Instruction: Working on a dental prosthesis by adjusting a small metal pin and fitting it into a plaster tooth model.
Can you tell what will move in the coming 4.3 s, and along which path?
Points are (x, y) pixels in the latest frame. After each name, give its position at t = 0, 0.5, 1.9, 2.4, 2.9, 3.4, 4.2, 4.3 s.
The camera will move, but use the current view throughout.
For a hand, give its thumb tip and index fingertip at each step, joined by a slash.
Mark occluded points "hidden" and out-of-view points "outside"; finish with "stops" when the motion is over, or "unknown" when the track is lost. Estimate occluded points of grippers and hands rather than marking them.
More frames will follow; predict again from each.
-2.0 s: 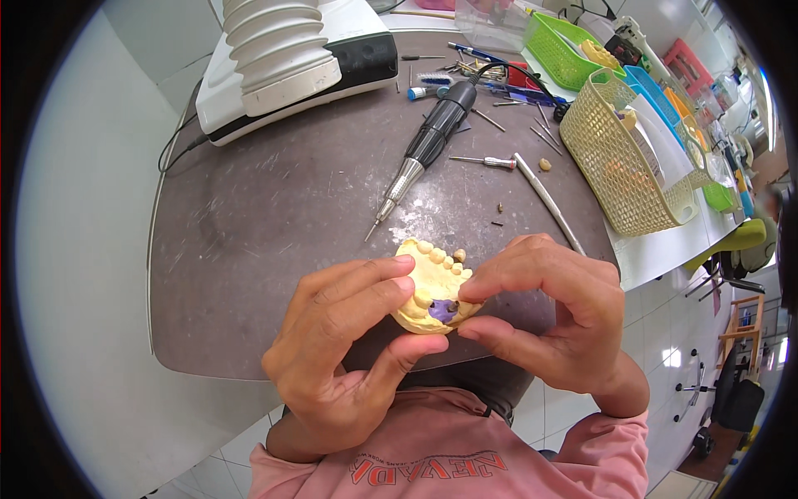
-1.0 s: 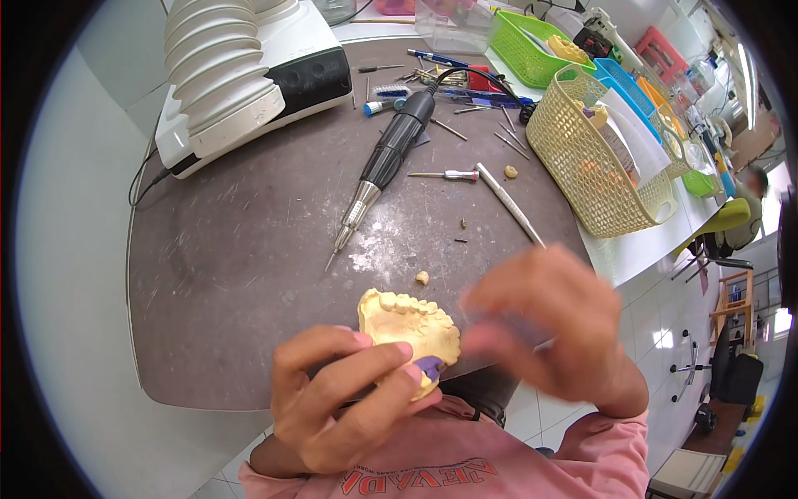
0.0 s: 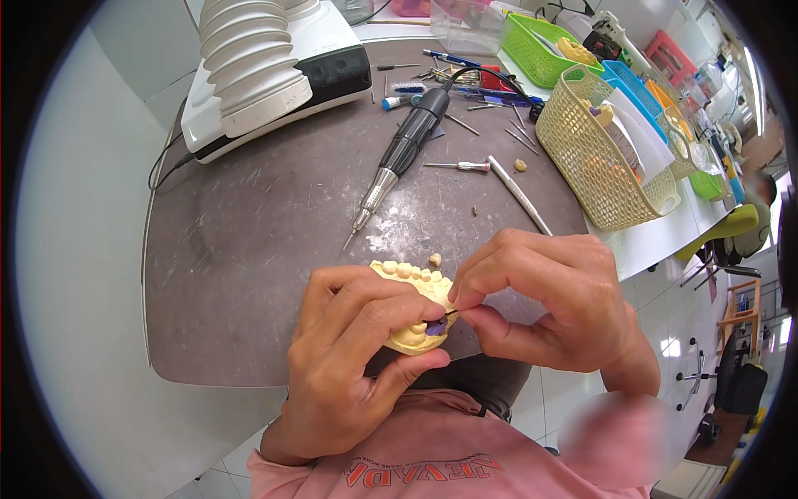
small silver screwdriver with red band: (463, 166) (463, 166) (495, 297) (483, 302) (484, 295) (484, 288) (480, 307) (483, 308)
right hand: (468, 310)/(476, 294) (487, 293)/(468, 284) (513, 297)/(504, 278) (506, 298)/(497, 275) (477, 304)/(493, 272) (479, 305)/(499, 277) (480, 329)/(493, 292) (479, 330)/(496, 292)

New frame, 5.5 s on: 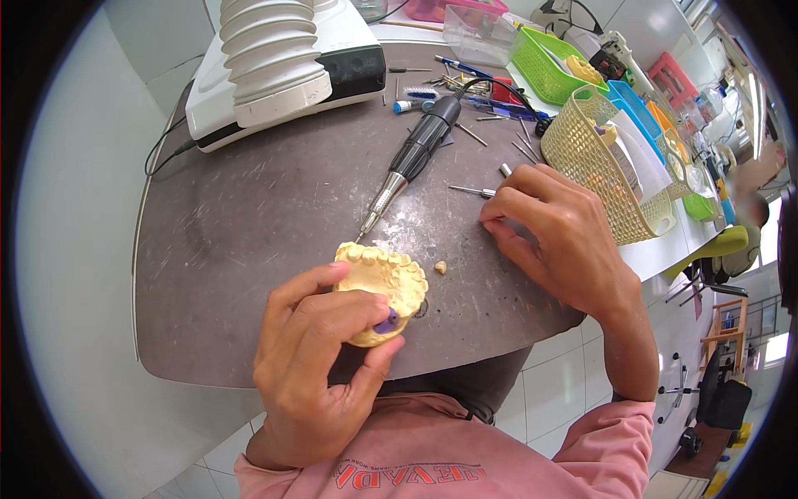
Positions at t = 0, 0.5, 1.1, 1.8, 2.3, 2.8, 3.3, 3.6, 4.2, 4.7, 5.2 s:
yellow plaster dental model: (380, 289) (355, 247) stops
small metal abutment pin: (480, 223) (533, 239) (589, 258) (506, 290) (504, 303) (502, 304) (506, 308) (509, 314) (518, 310) (513, 314) (513, 315)
ivory dental crown: (525, 179) (525, 179) (523, 212) (512, 298) (509, 317) (515, 311) (521, 318) stops
left hand: (386, 337)/(373, 309) (405, 309)/(425, 281) (527, 175)/(529, 166) (482, 287)/(478, 262) (496, 321)/(482, 287) (503, 313)/(487, 285) (502, 316)/(494, 293) (511, 308)/(499, 292) (516, 315)/(507, 289) (511, 335)/(506, 291) (509, 334)/(507, 296)
right hand: (499, 227)/(500, 217) (581, 237)/(585, 226) (589, 266)/(600, 258) (518, 297)/(541, 280) (502, 315)/(527, 295) (508, 313)/(528, 297) (514, 310)/(527, 296) (515, 318)/(530, 303) (518, 313)/(540, 298) (515, 317)/(539, 304) (516, 316)/(544, 307)

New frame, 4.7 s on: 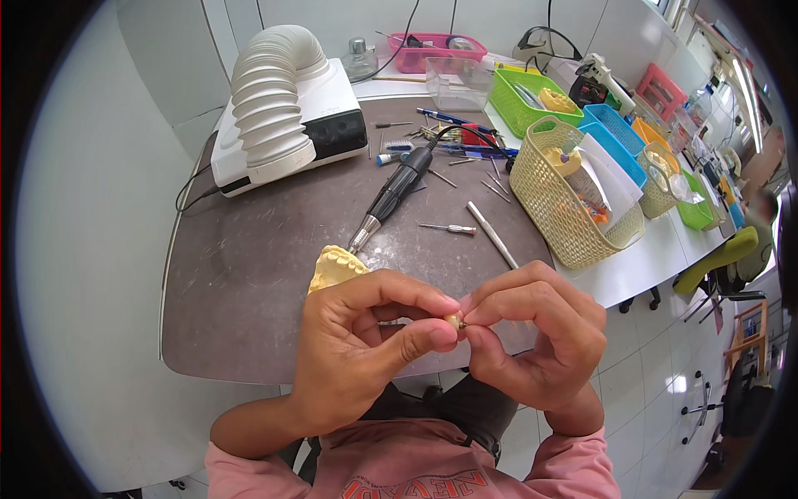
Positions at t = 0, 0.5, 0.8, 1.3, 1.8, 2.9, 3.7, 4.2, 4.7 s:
left hand: (448, 336)/(447, 302) (447, 336)/(448, 306) (448, 337)/(448, 303) (451, 329)/(434, 298) (450, 332)/(432, 306) (452, 337)/(435, 302) (460, 343)/(437, 313) stops

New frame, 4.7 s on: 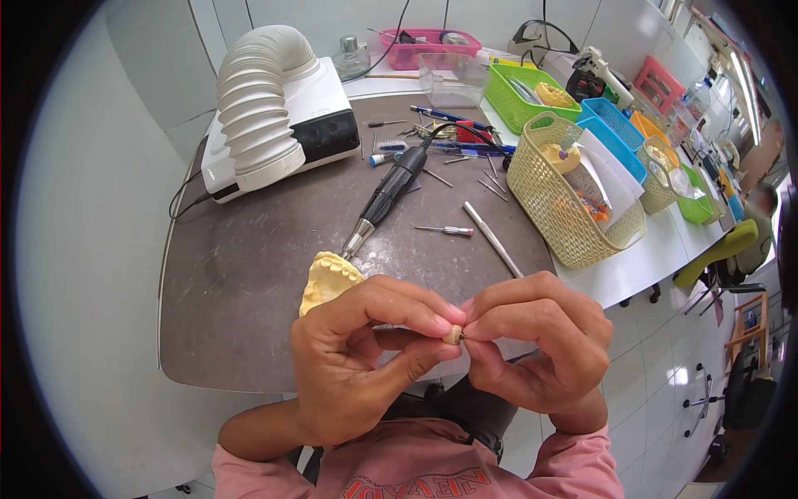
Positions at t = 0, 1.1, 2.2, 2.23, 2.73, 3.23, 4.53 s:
yellow plaster dental model: (329, 278) (329, 278) (329, 278) (329, 278) (329, 278) (329, 278) (309, 311)
small metal abutment pin: (463, 337) (450, 331) hidden hidden hidden (443, 281) (455, 284)
ivory dental crown: (453, 334) (448, 324) (444, 324) (441, 324) (438, 312) (444, 286) (452, 285)
left hand: (458, 352)/(434, 325) (441, 337)/(429, 308) (426, 340)/(424, 310) (423, 337)/(419, 306) (412, 323)/(404, 302) (347, 341)/(305, 287) (360, 355)/(322, 325)
right hand: (461, 334)/(474, 322) (455, 339)/(477, 322) (440, 333)/(436, 307) (438, 334)/(433, 307) (433, 322)/(429, 293) (445, 286)/(432, 268) (472, 228)/(473, 218)

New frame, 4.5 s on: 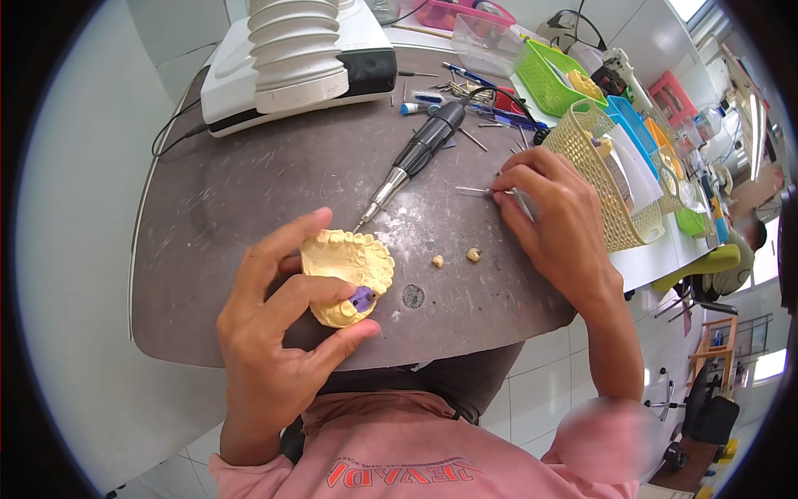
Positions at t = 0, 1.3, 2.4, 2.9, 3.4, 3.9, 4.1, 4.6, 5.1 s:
yellow plaster dental model: (348, 274) (341, 270) (321, 287) (315, 282) (311, 272) (330, 288) stops
small silver screwdriver with red band: (495, 191) (404, 282) (362, 289) (392, 249) (386, 255) (360, 297) (354, 297) (379, 263) (377, 266)
left hand: (378, 327)/(338, 290) (369, 324)/(342, 280) (355, 327)/(335, 273) (357, 327)/(330, 279) (361, 328)/(322, 279) (369, 343)/(334, 288) (366, 343)/(334, 289) (352, 332)/(333, 285) (361, 334)/(330, 288)
right hand: (502, 197)/(504, 187) (415, 290)/(396, 270) (364, 267)/(341, 243) (346, 259)/(337, 213) (355, 246)/(420, 279) (386, 284)/(429, 278) (384, 293)/(419, 279) (367, 304)/(383, 262) (361, 291)/(386, 258)

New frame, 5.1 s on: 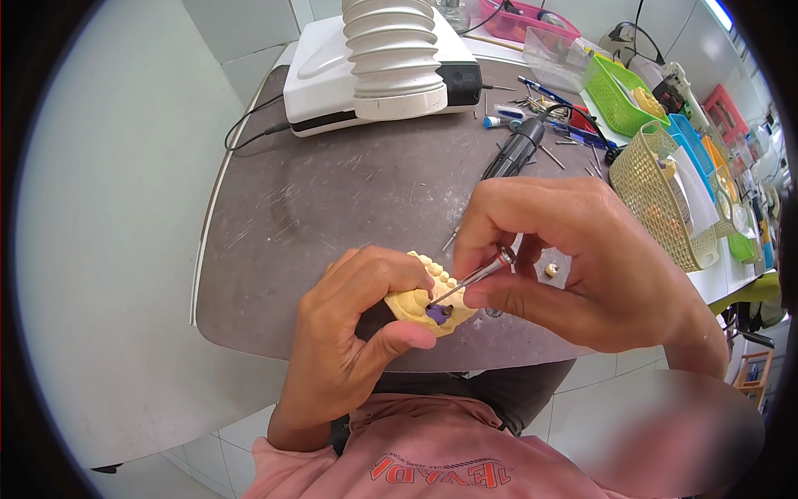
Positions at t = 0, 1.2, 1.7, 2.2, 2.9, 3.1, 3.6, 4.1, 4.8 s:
yellow plaster dental model: (430, 293) (431, 293) (432, 293) (433, 294) (421, 299) (414, 298) (434, 299) (431, 290) (477, 290)
small silver screwdriver with red band: (476, 276) (462, 284) (462, 285) (515, 234) (492, 231) stops
ivory dental crown: (551, 269) (551, 269) (551, 269) (551, 269) (551, 269) (551, 269) (551, 269) (551, 269) (579, 256)
left hand: (451, 339)/(416, 292) (450, 338)/(418, 292) (451, 339)/(420, 292) (454, 344)/(421, 289) (455, 344)/(414, 292) (446, 347)/(402, 287) (449, 343)/(424, 276) (465, 331)/(430, 235) (503, 344)/(467, 237)
right hand: (459, 298)/(483, 269) (488, 279)/(505, 259) (477, 282)/(504, 260) (521, 245)/(524, 232) (447, 314)/(459, 293) (432, 315)/(448, 296) (545, 209)/(547, 200) (572, 274)/(564, 253) (564, 268)/(559, 253)

